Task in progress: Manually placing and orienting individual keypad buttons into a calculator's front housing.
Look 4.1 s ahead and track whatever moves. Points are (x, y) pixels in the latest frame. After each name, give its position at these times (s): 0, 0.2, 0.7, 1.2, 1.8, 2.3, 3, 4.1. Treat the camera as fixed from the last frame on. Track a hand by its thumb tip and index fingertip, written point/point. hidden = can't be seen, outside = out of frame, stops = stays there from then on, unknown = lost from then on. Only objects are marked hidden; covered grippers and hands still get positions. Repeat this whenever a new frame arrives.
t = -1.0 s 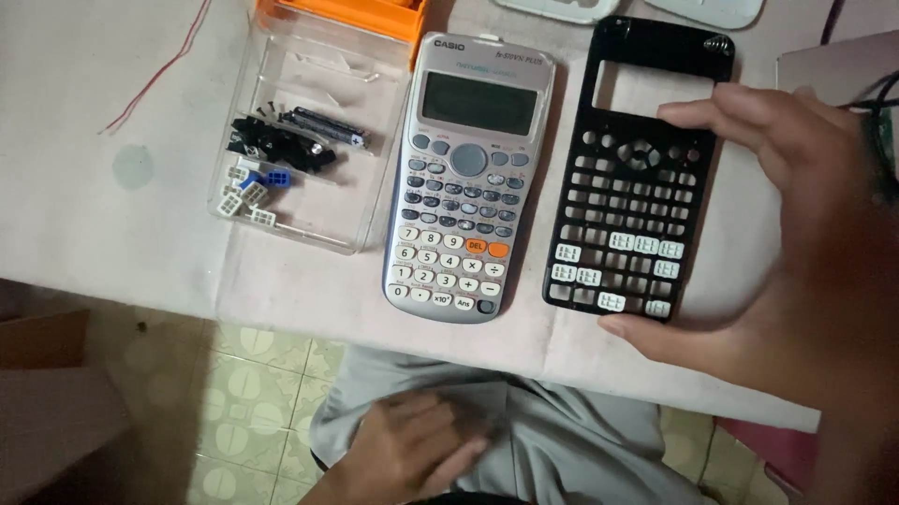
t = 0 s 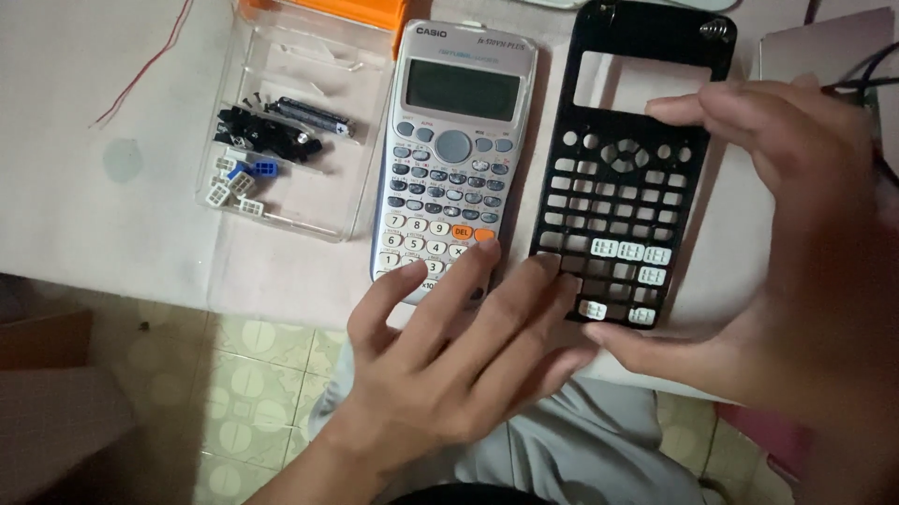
black calculator front housing: (628, 168) (629, 167) (628, 172) (620, 169) (605, 163) stops
white number 4 keypad button: hidden hidden hidden hidden hidden (224, 177) (596, 457) hidden
left hand: (597, 347)/(569, 291) (591, 338)/(557, 287) (578, 335)/(539, 292) (480, 314)/(448, 281) (238, 197)/(141, 119) (224, 179)/(150, 147) (539, 455)/(572, 452) (578, 466)/(615, 462)
right hand: (597, 316)/(701, 108) (597, 311)/(714, 100) (605, 313)/(706, 106) (603, 304)/(666, 116) (591, 309)/(642, 123) (614, 363)/(712, 167) (602, 476)/(616, 422) (610, 446)/(572, 443)

